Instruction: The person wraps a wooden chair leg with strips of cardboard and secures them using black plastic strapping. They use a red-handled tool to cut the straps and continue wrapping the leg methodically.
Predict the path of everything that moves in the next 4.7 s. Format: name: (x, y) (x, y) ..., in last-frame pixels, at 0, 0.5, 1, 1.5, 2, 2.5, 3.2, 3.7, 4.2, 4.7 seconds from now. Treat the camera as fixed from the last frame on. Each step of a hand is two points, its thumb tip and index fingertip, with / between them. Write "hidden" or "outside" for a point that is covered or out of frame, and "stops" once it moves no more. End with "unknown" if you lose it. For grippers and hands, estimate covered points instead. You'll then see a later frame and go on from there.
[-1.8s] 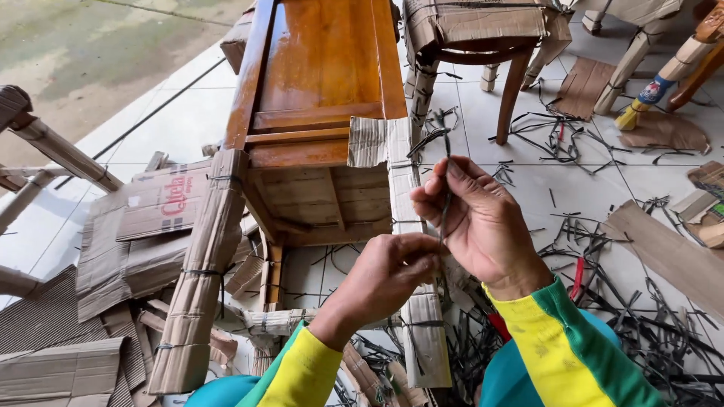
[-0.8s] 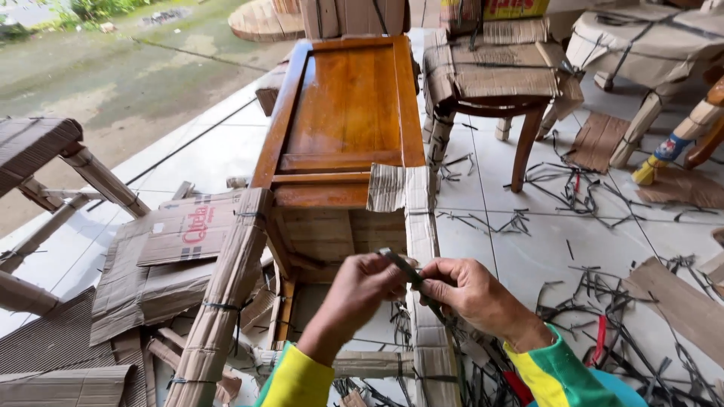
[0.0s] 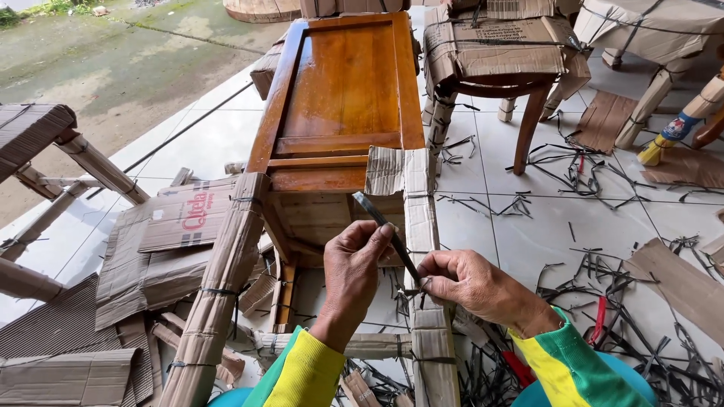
black plastic strap: (405, 258) (407, 244) (427, 255) (445, 269) (417, 217) (397, 210) (404, 271) (425, 233) (458, 267) (405, 253)
left hand: (391, 226)/(394, 229) (383, 221)/(385, 231) (429, 258)/(425, 243) (437, 271)/(437, 274) (314, 196)/(315, 199) (260, 197)/(261, 193) (295, 200)/(303, 226) (240, 220)/(222, 217) (454, 306)/(446, 286) (405, 266)/(413, 268)
right hand: (421, 284)/(412, 288) (431, 266)/(422, 261) (437, 251)/(430, 254) (455, 266)/(443, 266) (512, 229)/(503, 245) (526, 246)/(516, 246) (466, 319)/(457, 333) (489, 259)/(481, 281) (471, 211)/(457, 213) (448, 205)/(402, 214)

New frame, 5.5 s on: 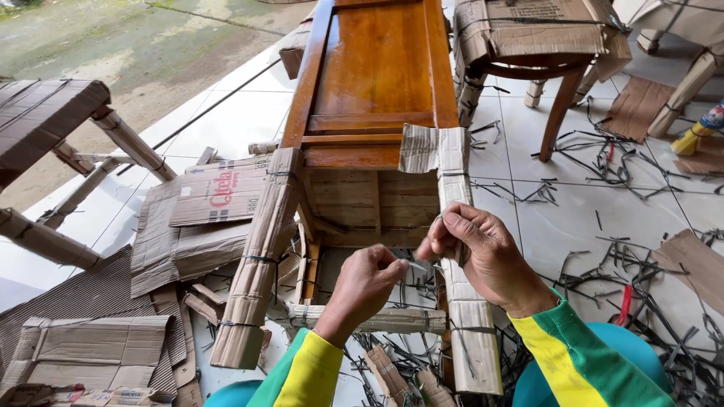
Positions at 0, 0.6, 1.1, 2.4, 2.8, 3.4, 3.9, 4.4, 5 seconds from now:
black plastic strap: (419, 262) (359, 229) (334, 238) (290, 220) (287, 218) (257, 215) (232, 212) (269, 213) (262, 192)
left hand: (406, 262)/(402, 273) (354, 230)/(360, 223) (318, 220)/(323, 230) (258, 216)/(277, 243) (259, 215)/(279, 229) (270, 227)/(279, 230) (245, 209)/(254, 215) (260, 211)/(265, 213) (257, 192)/(261, 196)
right hand: (444, 213)/(434, 235) (360, 234)/(351, 220) (350, 243)/(343, 248) (292, 217)/(291, 227) (292, 223)/(284, 236) (289, 244)/(292, 254) (290, 211)/(292, 224) (278, 207)/(284, 223) (262, 203)/(263, 207)

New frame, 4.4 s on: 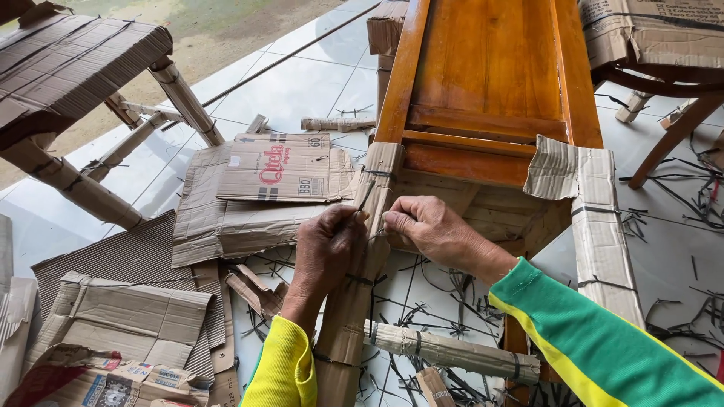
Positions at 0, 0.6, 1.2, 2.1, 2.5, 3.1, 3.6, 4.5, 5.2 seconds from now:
black plastic strap: (371, 222) (382, 202) (385, 212) (389, 209) (388, 216) (391, 221) (383, 223) (375, 227) (369, 224)
left hand: (360, 217)/(365, 220) (379, 203)/(384, 209) (385, 213)/(387, 206) (390, 213)/(390, 229) (383, 213)/(388, 224) (377, 230)/(377, 231) (370, 237)/(366, 238) (357, 218)/(356, 224) (353, 212)/(352, 219)
right hand: (385, 217)/(388, 237) (376, 214)/(375, 219) (386, 195)/(386, 211) (404, 188)/(401, 191) (399, 197)/(384, 184) (401, 196)/(406, 221) (395, 200)/(398, 225) (397, 194)/(384, 198) (391, 203)/(383, 203)

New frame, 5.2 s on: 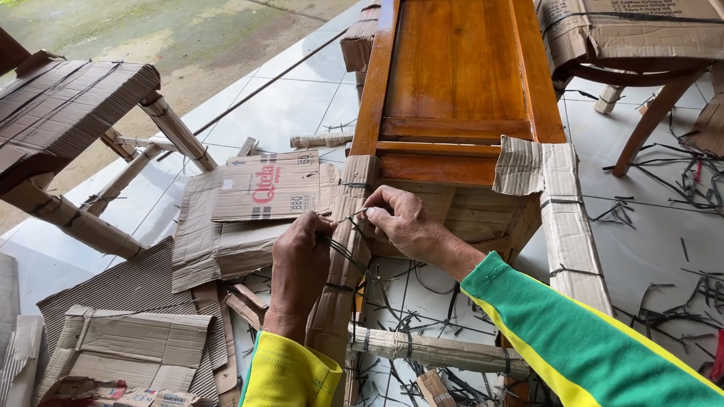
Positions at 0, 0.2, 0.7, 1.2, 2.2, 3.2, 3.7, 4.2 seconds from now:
black plastic strap: (346, 235) (337, 232) (332, 236) (337, 243) (350, 243) (357, 244) (360, 249) (356, 240)
left hand: (330, 225)/(329, 232) (311, 228)/(308, 215) (289, 227)/(293, 239) (306, 233)/(315, 225) (338, 239)/(332, 240) (348, 237)/(354, 235) (364, 247)/(369, 236) (354, 235)/(358, 240)
right hand: (366, 213)/(359, 214) (374, 224)/(370, 230) (376, 234)/(379, 247) (376, 229)/(373, 238) (364, 219)/(364, 234) (365, 237)/(367, 253) (368, 243)/(370, 252) (363, 242)/(352, 237)

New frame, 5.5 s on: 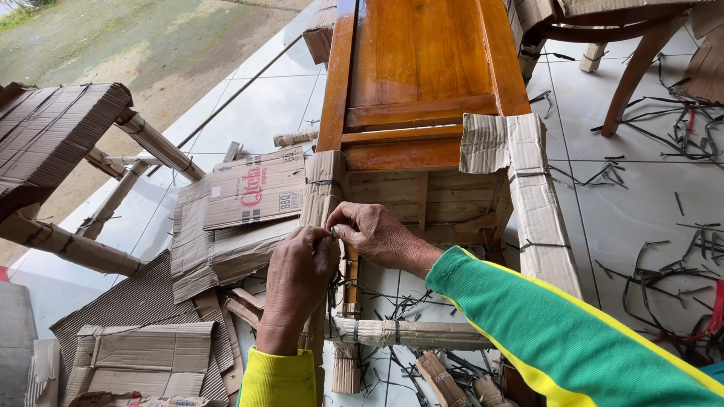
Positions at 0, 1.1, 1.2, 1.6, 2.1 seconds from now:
left hand: (328, 238)/(331, 237) (332, 231)/(331, 228) (327, 231)/(329, 229) (321, 224)/(326, 229) (318, 222)/(323, 223)
right hand: (335, 230)/(328, 229) (323, 227)/(335, 220) (320, 234)/(334, 230) (318, 241)/(327, 231) (319, 241)/(326, 226)

